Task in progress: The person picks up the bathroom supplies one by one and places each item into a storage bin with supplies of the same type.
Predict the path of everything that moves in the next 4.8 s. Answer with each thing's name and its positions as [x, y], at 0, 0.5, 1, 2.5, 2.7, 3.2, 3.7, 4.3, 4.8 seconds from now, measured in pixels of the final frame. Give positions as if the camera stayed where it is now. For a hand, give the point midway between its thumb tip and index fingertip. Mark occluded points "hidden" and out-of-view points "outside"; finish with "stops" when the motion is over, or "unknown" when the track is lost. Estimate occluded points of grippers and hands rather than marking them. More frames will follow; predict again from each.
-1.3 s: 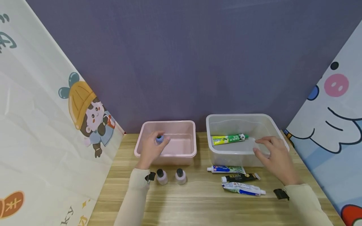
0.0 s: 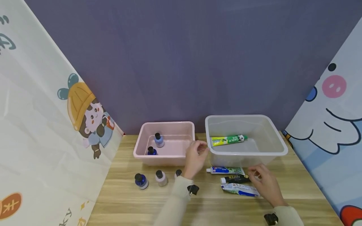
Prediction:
left hand: [210, 148] [216, 147] stops
right hand: [252, 174] [250, 176] [249, 178] [250, 182] [250, 183] [253, 182] [254, 180] [256, 177] [256, 176]

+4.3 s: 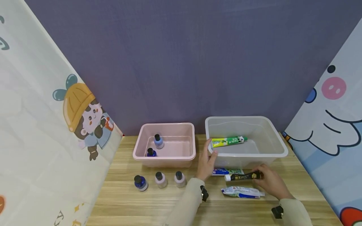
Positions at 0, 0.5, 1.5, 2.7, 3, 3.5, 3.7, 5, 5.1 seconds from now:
black toothpaste tube: [244, 177] [244, 176] [248, 173] [253, 165] [253, 164] [256, 163] [257, 161] [258, 145] [258, 143]
right hand: [256, 178] [256, 177] [259, 173] [268, 166] [269, 165] [273, 163] [275, 162] [276, 144] [275, 143]

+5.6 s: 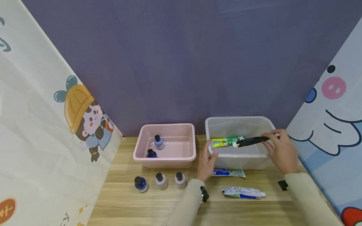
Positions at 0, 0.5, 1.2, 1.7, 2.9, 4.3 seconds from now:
black toothpaste tube: [253, 141] [250, 138] [245, 138] [243, 137] [233, 141] [227, 142]
right hand: [266, 140] [260, 136] [255, 135] [251, 133] [239, 137] [234, 135]

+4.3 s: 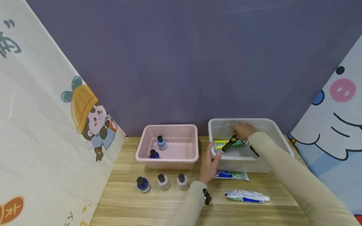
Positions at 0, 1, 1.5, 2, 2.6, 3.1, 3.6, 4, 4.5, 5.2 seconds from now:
black toothpaste tube: [230, 144] [238, 154] stops
right hand: [238, 137] [246, 134] [243, 133] [252, 146] [241, 170] [233, 177] [233, 180] [233, 181] [230, 180] [228, 179]

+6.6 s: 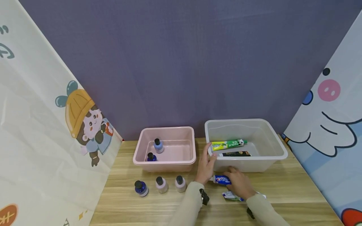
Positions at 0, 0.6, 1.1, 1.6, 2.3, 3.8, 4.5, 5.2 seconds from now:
blue Crest toothpaste tube: [229, 181] [234, 178] [237, 176] [240, 175] [243, 174] [252, 163] [258, 152] [256, 145]
right hand: [227, 182] [234, 180] [237, 177] [239, 176] [242, 175] [252, 163] [256, 153] [255, 146]

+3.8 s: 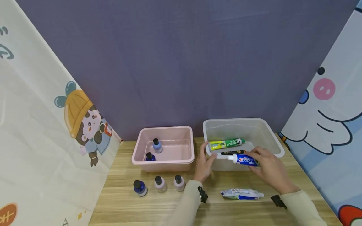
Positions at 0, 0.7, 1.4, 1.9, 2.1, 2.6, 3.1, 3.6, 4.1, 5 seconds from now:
blue Crest toothpaste tube: [249, 161] [255, 151] [254, 144] [250, 140] [248, 138] [243, 136] [239, 133] [237, 132] [238, 132] [235, 134]
right hand: [249, 161] [254, 152] [252, 145] [249, 141] [247, 141] [242, 137] [239, 135] [236, 134] stops

